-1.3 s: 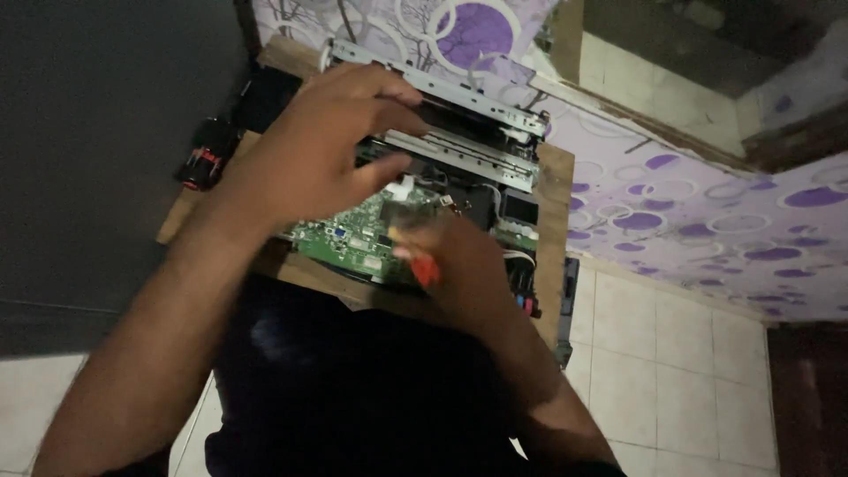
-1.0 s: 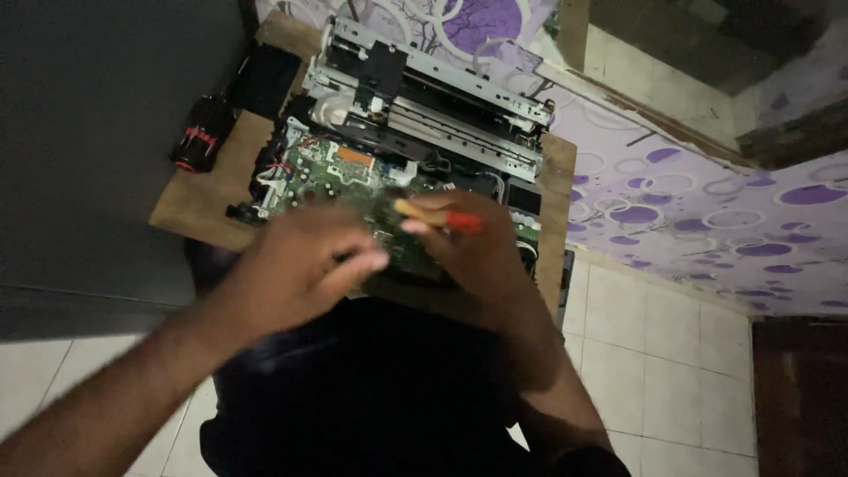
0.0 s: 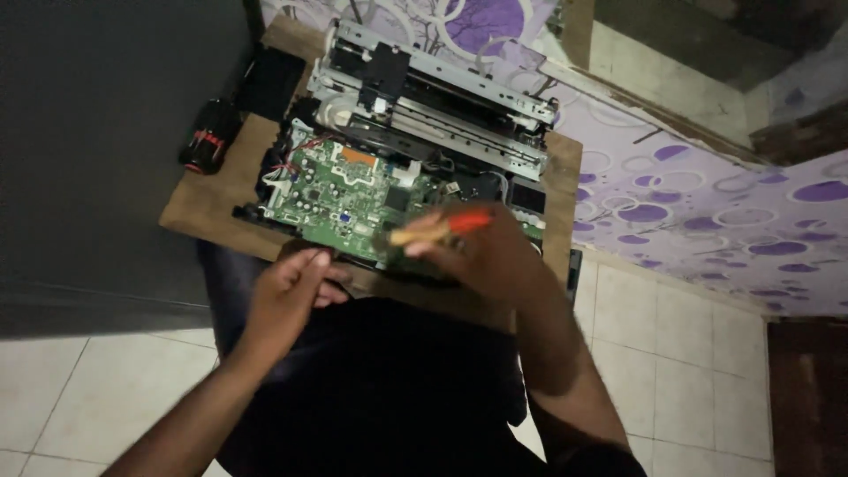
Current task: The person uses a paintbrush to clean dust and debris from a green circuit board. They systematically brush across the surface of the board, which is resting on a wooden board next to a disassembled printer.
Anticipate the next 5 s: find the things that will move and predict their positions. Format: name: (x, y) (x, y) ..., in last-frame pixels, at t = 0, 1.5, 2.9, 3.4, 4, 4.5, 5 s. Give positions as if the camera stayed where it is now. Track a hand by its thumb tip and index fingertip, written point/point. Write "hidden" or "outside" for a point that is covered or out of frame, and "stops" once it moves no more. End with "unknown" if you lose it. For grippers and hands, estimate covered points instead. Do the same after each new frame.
paintbrush with red-tipped wooden handle: (427, 232) (320, 210) (355, 143) (388, 190) (417, 190) (397, 256) (376, 270)
left hand: (320, 257)/(332, 256) (334, 243)/(343, 237) (340, 246)/(342, 255) stops
right hand: (406, 254)/(406, 232) (281, 230)/(309, 211) (321, 159)/(347, 172) (353, 218)/(370, 205) (397, 201)/(402, 194) (380, 272)/(387, 238) (368, 285)/(371, 256)

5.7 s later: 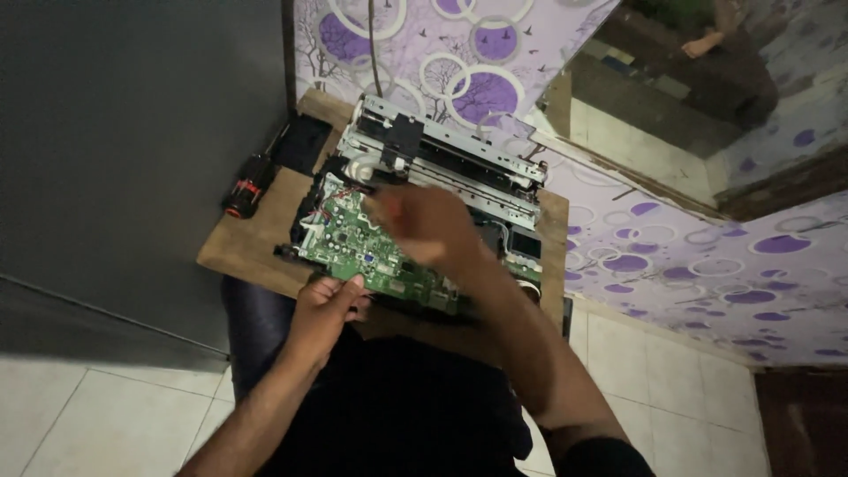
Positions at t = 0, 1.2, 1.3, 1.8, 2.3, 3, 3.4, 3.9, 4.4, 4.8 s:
paintbrush with red-tipped wooden handle: (383, 208) (397, 308) (393, 288) (332, 231) (383, 270) (394, 206) (402, 177) (406, 186) (428, 221) (417, 258)
left hand: (360, 279)/(363, 286) (360, 277)/(361, 284) (360, 278)/(362, 284) (362, 280)/(360, 287) (365, 298)/(360, 284) (359, 274)/(359, 283) stops
right hand: (369, 214)/(384, 221) (394, 323)/(383, 306) (384, 308)/(378, 291) (303, 246)/(311, 223) (361, 287)/(377, 272) (372, 216)/(392, 241) (377, 197)/(384, 194) (381, 211)/(384, 202) (397, 228)/(412, 249) (385, 268)/(406, 273)

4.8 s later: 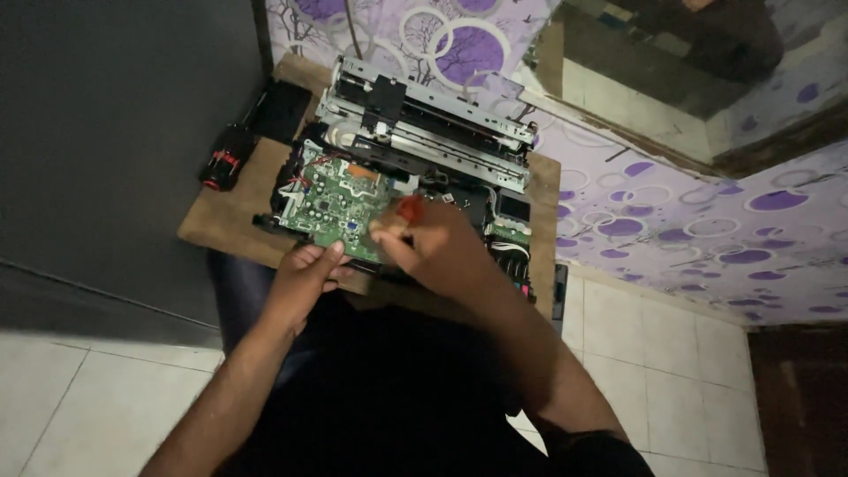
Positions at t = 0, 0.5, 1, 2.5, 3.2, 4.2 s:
paintbrush with red-tipped wooden handle: (395, 223) (436, 212) (470, 201) (541, 202) hidden hidden
left hand: (341, 243)/(342, 255) (341, 245)/(342, 256) (340, 244)/(341, 255) (346, 259)/(348, 270) (348, 251)/(355, 260) (310, 253)/(305, 272)
right hand: (361, 234)/(385, 239) (406, 220)/(415, 206) (435, 211)/(439, 197) (539, 219)/(541, 210) (554, 215)/(551, 223) (331, 174)/(324, 167)

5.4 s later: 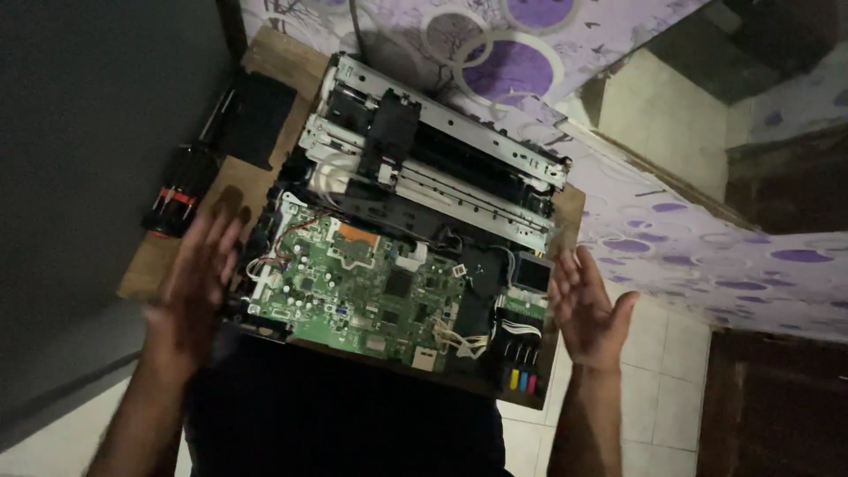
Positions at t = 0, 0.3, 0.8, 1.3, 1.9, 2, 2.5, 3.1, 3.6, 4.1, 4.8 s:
disassembled printer with green circuit board: (408, 236) (404, 238) (407, 249) (413, 255) stops
left hand: (148, 314)/(209, 218) (203, 221)/(225, 186) (188, 294)/(241, 205) (264, 204)/(256, 155) (536, 212)/(529, 217) (521, 220)/(519, 229) (336, 308)/(354, 320) (285, 250)/(272, 247) (274, 238)/(276, 235) (274, 237)/(278, 238) (278, 240)/(280, 242)
right hand: (636, 297)/(577, 248) (611, 316)/(562, 251) (593, 327)/(555, 258) (574, 277)/(591, 233) (109, 426)/outside (155, 423)/(97, 474) (366, 247)/(376, 244) (300, 248)/(296, 254) (297, 249)/(290, 253) (289, 255)/(278, 252) (290, 251)/(279, 251)

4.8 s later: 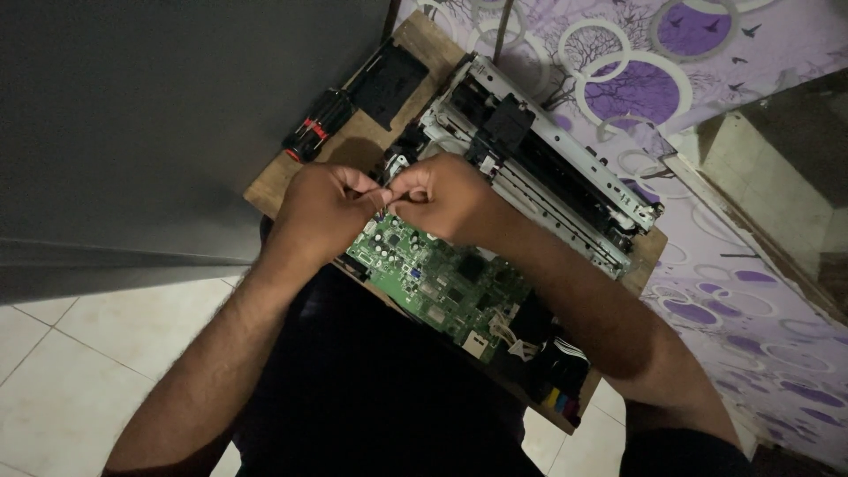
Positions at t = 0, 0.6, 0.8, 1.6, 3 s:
left hand: (385, 196)/(384, 200) (390, 202)/(387, 205) (391, 204)/(384, 203) (374, 207)/(376, 206) (362, 217)/(371, 214)

